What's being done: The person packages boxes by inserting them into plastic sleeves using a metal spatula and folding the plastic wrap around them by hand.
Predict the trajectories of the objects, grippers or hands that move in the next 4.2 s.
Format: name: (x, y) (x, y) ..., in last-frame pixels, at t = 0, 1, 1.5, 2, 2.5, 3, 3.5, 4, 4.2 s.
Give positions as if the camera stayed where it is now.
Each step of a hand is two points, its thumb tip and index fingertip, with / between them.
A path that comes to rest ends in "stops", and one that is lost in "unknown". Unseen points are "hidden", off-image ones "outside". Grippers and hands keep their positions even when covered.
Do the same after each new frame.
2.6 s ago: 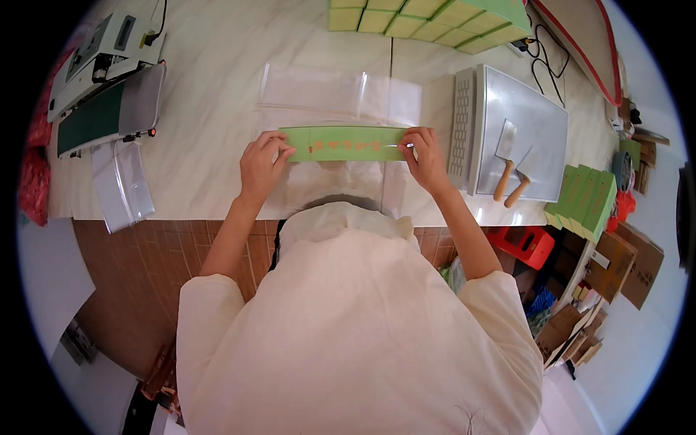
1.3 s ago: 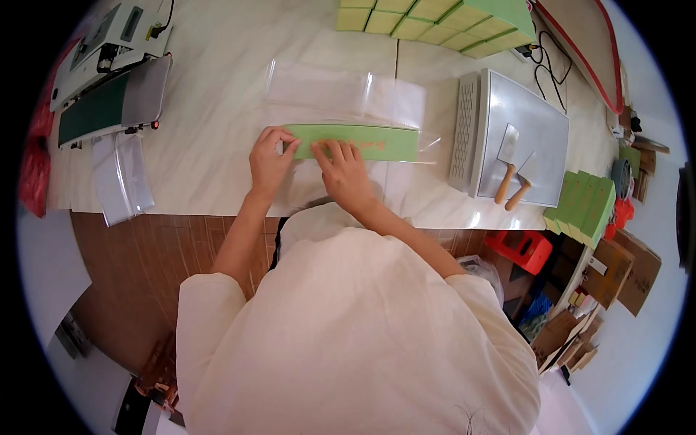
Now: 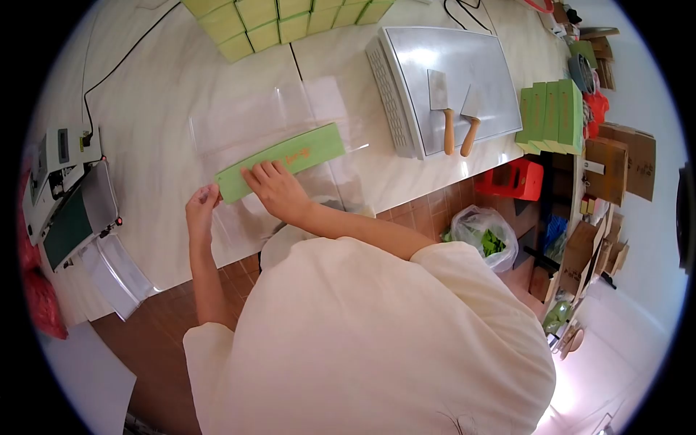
left hand: (214, 185)/(218, 186) (231, 195)/(221, 187) (231, 194)/(227, 192) (228, 188)/(222, 188) (231, 185)/(223, 187) (230, 182)/(224, 184) (237, 175)/(231, 165) stops
right hand: (261, 189)/(248, 167) (258, 183)/(244, 165) (283, 172)/(279, 159) (313, 147)/(315, 142) (313, 145)/(314, 140) (263, 191)/(246, 180) (259, 183)/(243, 166) (442, 117)/(456, 103) (439, 119)/(448, 116)

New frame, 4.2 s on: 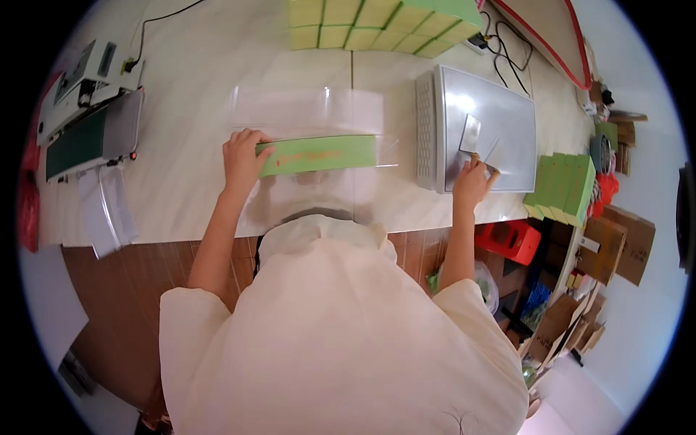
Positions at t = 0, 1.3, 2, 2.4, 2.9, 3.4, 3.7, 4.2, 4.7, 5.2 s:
metal spatula with wooden handle: (472, 149) (328, 146) (321, 178) (356, 171) (373, 168) (384, 167) (294, 176) (275, 150) (320, 148) (288, 177)
left hand: (270, 149)/(265, 143) (271, 149)/(266, 141) (272, 149)/(267, 141) (273, 149)/(268, 141) (273, 149)/(267, 141) (239, 152)/(225, 145) (238, 159)/(244, 157) stops
right hand: (466, 162)/(474, 161) (350, 151)/(348, 142) (327, 201)/(335, 198) (355, 191)/(364, 195) (372, 187)/(380, 191) (385, 189)/(391, 187) (318, 177)/(321, 170) (295, 153)/(298, 149) (331, 170)/(335, 164) (303, 198)/(306, 191)

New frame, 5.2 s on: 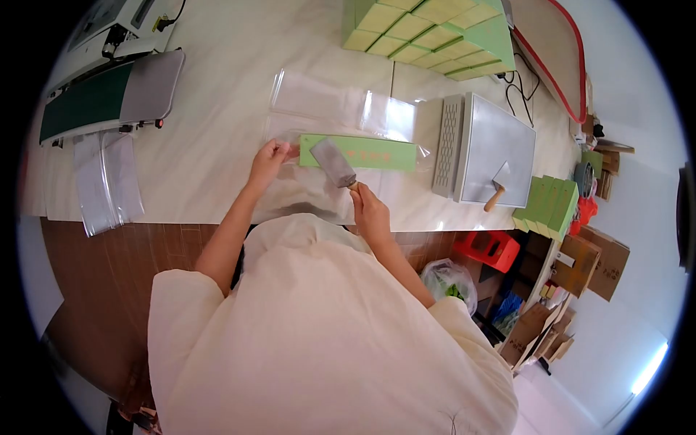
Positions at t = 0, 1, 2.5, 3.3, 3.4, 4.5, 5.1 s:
long green box with yellow ends: (357, 152) (362, 158) (346, 156) (331, 149) (341, 148) (365, 144) (365, 144)
clear plastic sleeve: (355, 152) (358, 157) (346, 156) (331, 149) (341, 148) (365, 144) (365, 144)
metal spatula with wooden handle: (340, 172) (317, 161) (485, 166) stops
left hand: (285, 142)/(288, 150) (290, 143)/(294, 152) (257, 167)/(258, 165) (290, 135)/(322, 112) (311, 133)/(327, 112) unknown
right hand: (352, 193)/(356, 187) (314, 183)/(321, 187) (457, 157)/(479, 145) (373, 181)/(399, 146) (369, 179)/(395, 144) unknown

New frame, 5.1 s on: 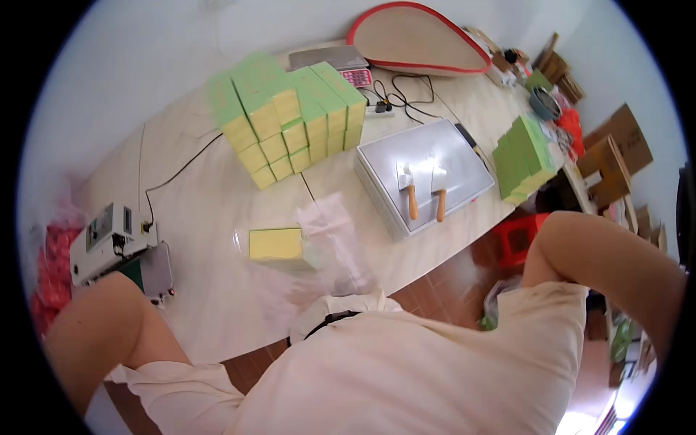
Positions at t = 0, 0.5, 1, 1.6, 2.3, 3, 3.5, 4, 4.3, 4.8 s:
metal spatula with wooden handle: (440, 191) (440, 191) (440, 191) (440, 191) (420, 183) (339, 244) (318, 246) (307, 247) (328, 249) (310, 255)

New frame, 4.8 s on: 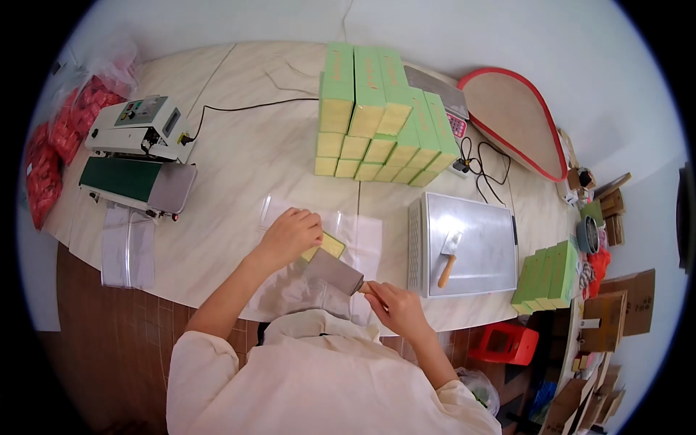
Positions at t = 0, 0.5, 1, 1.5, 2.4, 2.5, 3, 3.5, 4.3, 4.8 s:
long green box with yellow ends: (320, 248) (317, 250) (318, 258) (312, 247) (381, 260) (373, 266) (317, 251) (320, 246) stops
clear plastic sleeve: (320, 248) (317, 250) (318, 258) (312, 247) (381, 260) (373, 266) (317, 251) (320, 246) stops
metal spatula with wooden handle: (449, 257) (449, 257) (449, 257) (449, 257) (449, 257) (449, 257) (449, 257) (450, 252) (382, 272) (362, 281)
metal spatula with wooden handle: (346, 278) (347, 262) (349, 263) (442, 265) (469, 273) stops
left hand: (318, 242)/(315, 238) (324, 235)/(328, 223) (319, 245)/(318, 243) (294, 249)/(274, 196) (368, 288)/(355, 259) (348, 281)/(342, 259) (278, 231)/(297, 223) (306, 226)/(305, 224) (326, 257)/(322, 254) (313, 245)/(312, 240)
right hand: (369, 296)/(370, 287) (369, 278)/(371, 270) (367, 275)/(369, 271) (448, 274)/(441, 273) (361, 286)/(393, 263) (362, 289)/(394, 271) (321, 283)/(347, 247) (436, 261)/(453, 253) (408, 290)/(413, 284) (386, 300)/(389, 291)

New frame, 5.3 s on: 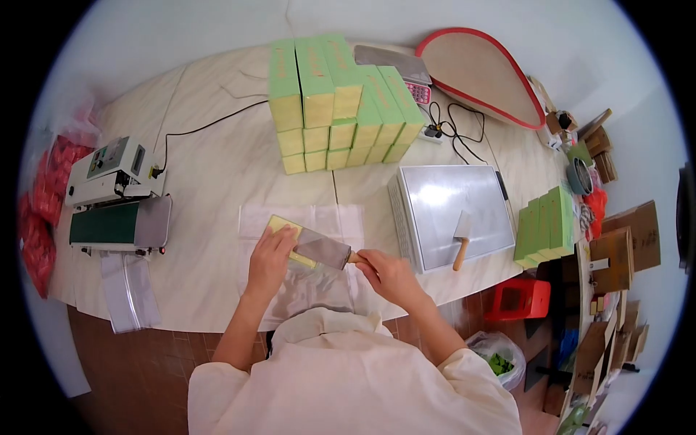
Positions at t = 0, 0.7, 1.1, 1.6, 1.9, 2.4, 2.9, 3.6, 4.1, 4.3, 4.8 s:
metal spatula with wooden handle: (335, 252) (365, 260) (331, 244) (306, 257) (306, 255) (309, 260) (353, 268) (313, 255) (341, 271) (349, 276) (299, 247)
left hand: (292, 246)/(293, 241) (291, 245)/(290, 244) (269, 252)/(275, 243) (283, 267)/(289, 243) (291, 267)/(293, 259) (296, 251)/(292, 249) (297, 243)/(289, 240) (247, 224)/(275, 210) (247, 217)/(275, 214) stops
right hand: (359, 264)/(361, 257) (392, 268)/(392, 261) (355, 261)/(357, 251) (332, 270)/(332, 259) (333, 266)/(332, 257) (334, 274)/(333, 263) (380, 282)/(379, 272) (341, 270)/(339, 260) (365, 291)/(364, 278) (372, 294)/(370, 280) (325, 264)/(320, 253)

